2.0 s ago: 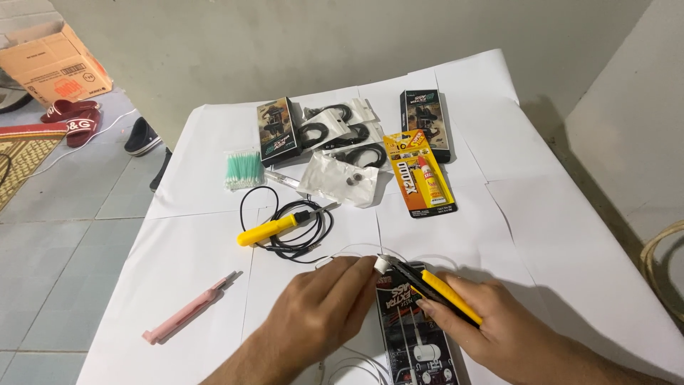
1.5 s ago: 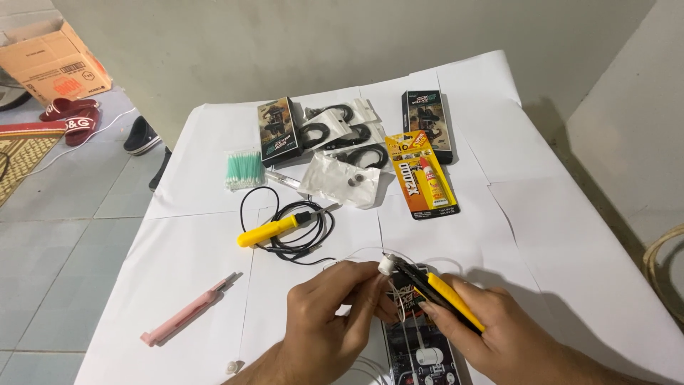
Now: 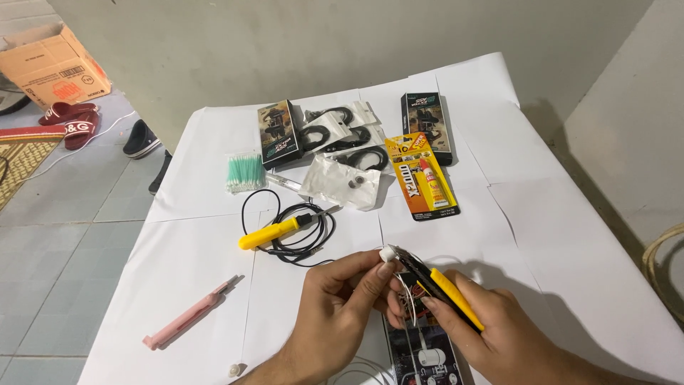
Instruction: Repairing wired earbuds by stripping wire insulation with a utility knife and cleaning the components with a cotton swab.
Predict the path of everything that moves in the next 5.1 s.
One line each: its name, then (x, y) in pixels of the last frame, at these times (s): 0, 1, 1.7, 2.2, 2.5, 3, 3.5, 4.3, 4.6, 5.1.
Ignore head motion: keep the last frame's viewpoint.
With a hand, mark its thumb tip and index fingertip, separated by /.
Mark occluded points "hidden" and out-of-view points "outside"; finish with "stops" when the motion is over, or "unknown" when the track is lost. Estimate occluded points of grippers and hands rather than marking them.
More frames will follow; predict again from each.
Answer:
yellow and black utility knife: (438, 288) (434, 295) (432, 297) (438, 300) (440, 300) (439, 297) (440, 302) stops
white wired earbuds: (388, 258) (384, 261) (385, 266) (385, 265) (388, 263) (388, 263) (390, 268) (391, 268) (392, 269) (390, 274)
left hand: (389, 272)/(403, 269) (389, 277)/(395, 268) (380, 280)/(385, 261) (388, 282)/(400, 280) (390, 283)/(400, 280) (384, 275)/(398, 284) (387, 274)/(402, 301) (386, 278)/(411, 280) (386, 278)/(403, 300) (387, 283)/(404, 302)
right hand: (436, 314)/(430, 309) (430, 322)/(430, 320) (436, 319)/(441, 294) (432, 323)/(431, 298) (432, 323)/(427, 303) (435, 322)/(436, 291) (439, 323)/(442, 292) (442, 327)/(442, 295) stops

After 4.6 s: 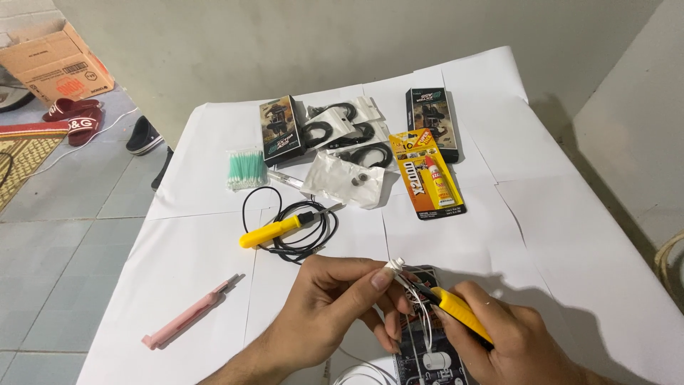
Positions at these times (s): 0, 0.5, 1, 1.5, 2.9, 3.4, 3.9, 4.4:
white wired earbuds: (394, 268) (392, 273) (390, 273) (388, 276) (390, 280) (390, 282) (390, 280) (387, 270)
left hand: (388, 278)/(406, 300) (389, 283)/(406, 302) (385, 281)/(402, 298) (395, 294)/(401, 286) (394, 291)/(398, 314) (395, 301)/(398, 281) (396, 302)/(399, 285) (387, 279)/(403, 284)

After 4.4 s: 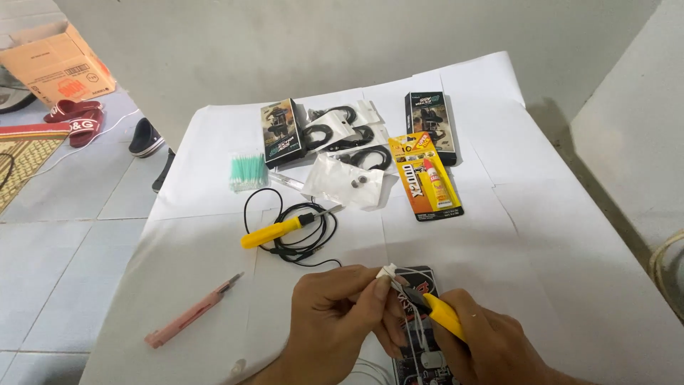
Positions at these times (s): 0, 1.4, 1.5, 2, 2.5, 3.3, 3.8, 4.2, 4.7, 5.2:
yellow and black utility knife: (435, 308) (437, 318) (436, 312) (435, 309) (449, 309) (446, 315) (444, 326) (446, 333) (448, 339) (477, 273)
white wired earbuds: (387, 276) (390, 292) (388, 287) (387, 282) (383, 277) (391, 284) (391, 297) (395, 307) (401, 315) (410, 283)
left hand: (387, 285)/(402, 290) (385, 305)/(382, 278) (385, 305)/(381, 274) (388, 296)/(377, 270) (380, 288)/(380, 263) (389, 299)/(410, 290) (395, 315)/(406, 309) (392, 327)/(411, 312) (394, 336)/(414, 329) (406, 298)/(425, 301)
right hand: (435, 333)/(438, 309) (442, 337)/(443, 313) (443, 335)/(442, 305) (446, 329)/(446, 301) (438, 331)/(443, 307) (447, 330)/(450, 306) (449, 333)/(453, 309) (451, 337)/(456, 320) (447, 341)/(459, 326) (457, 311)/(452, 284)

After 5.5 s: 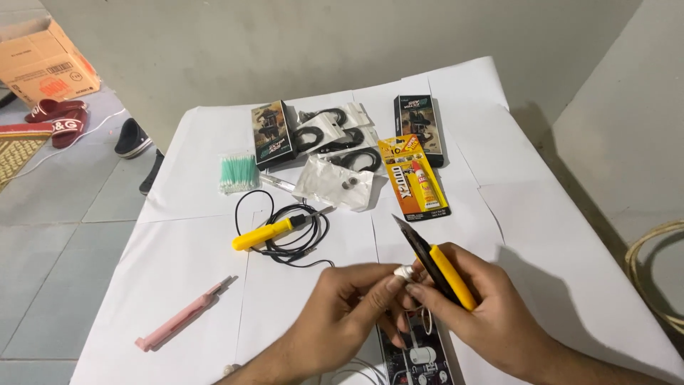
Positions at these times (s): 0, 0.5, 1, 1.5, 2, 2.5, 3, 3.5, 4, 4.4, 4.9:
yellow and black utility knife: (440, 268) (438, 274) (415, 272) (414, 270) (371, 256) (360, 276) (362, 291) (365, 300) (360, 293) (352, 286) (364, 296)
white wired earbuds: (404, 275) (413, 273) (400, 338) (398, 334) (396, 332) (414, 270) (412, 293) (410, 319) (407, 306) (398, 284) (413, 306)
left hand: (401, 286)/(423, 283) (414, 301)/(426, 279) (417, 294)/(416, 284) (425, 296)/(417, 289) (355, 268)/(374, 242) (371, 277)/(374, 292) (398, 306)/(402, 287) (403, 314)/(401, 314) (398, 298)/(397, 298) (384, 279)/(388, 277) (401, 298)/(405, 299)
right hand: (419, 298)/(413, 275) (420, 289)/(418, 264) (413, 300)/(413, 274) (411, 298)/(417, 277) (421, 307)/(414, 278) (421, 291)/(397, 266) (422, 312)/(411, 309) (421, 332)/(423, 334) (420, 314)/(408, 301) (422, 309)/(431, 251) (424, 314)/(405, 303)

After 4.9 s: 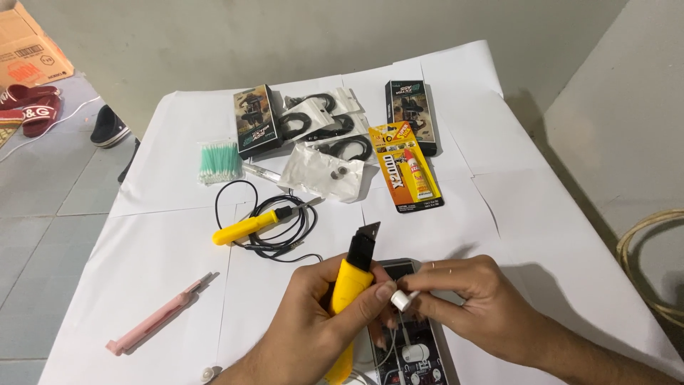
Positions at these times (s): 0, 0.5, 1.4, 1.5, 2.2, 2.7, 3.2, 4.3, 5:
yellow and black utility knife: (351, 291) (354, 301) (351, 294) (350, 294) (345, 288) (372, 313) (377, 314) (390, 329) (388, 323)
white wired earbuds: (402, 301) (411, 310) (402, 301) (402, 301) (406, 282) (417, 282) (411, 285) (419, 301) (421, 294)
left hand: (390, 293)/(394, 294) (394, 309)/(393, 314) (390, 296)/(395, 296) (391, 299)/(394, 298) (376, 288)/(377, 295) (382, 317)/(373, 312) (386, 316)/(373, 302) (404, 328)/(376, 310) (397, 327)/(378, 298)
right hand: (413, 307)/(394, 296) (423, 302)/(400, 284) (411, 332)/(402, 284) (413, 327)/(406, 288) (417, 299)/(401, 297) (429, 302)/(411, 281) (425, 310)/(404, 283) (427, 323)/(419, 294) (437, 320)/(416, 290)

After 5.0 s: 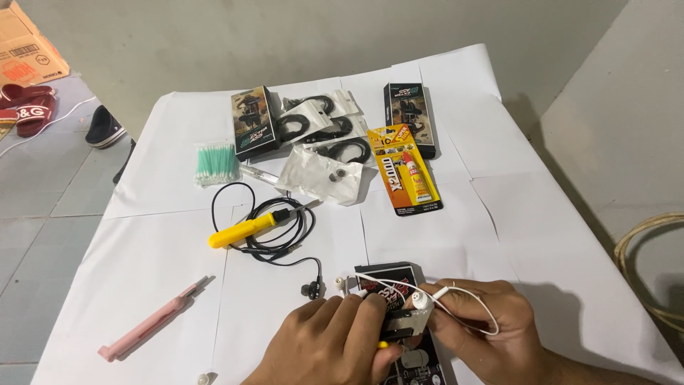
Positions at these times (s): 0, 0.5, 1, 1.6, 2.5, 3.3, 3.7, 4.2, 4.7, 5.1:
yellow and black utility knife: (388, 330) (389, 333) (392, 332) (397, 343) (396, 348) (396, 349) (399, 352) stops
white wired earbuds: (421, 301) (423, 302) (426, 301) (430, 314) (427, 321) stops
left hand: (398, 334)/(378, 304) (401, 336)/(378, 309) (407, 332)/(376, 308) (415, 349)/(384, 321) (411, 354)/(381, 320) (409, 354)/(380, 324) (414, 356)/(380, 329) (415, 360)/(384, 327) (418, 359)/(386, 326) (420, 356)/(383, 330)
right hand: (437, 326)/(417, 296) (440, 326)/(416, 302) (443, 330)/(427, 296) (434, 334)/(428, 309) (435, 341)/(423, 312) (441, 348)/(414, 332) (442, 344)/(432, 320) (439, 346)/(438, 329) (434, 342)/(432, 320) (432, 342)/(431, 317)

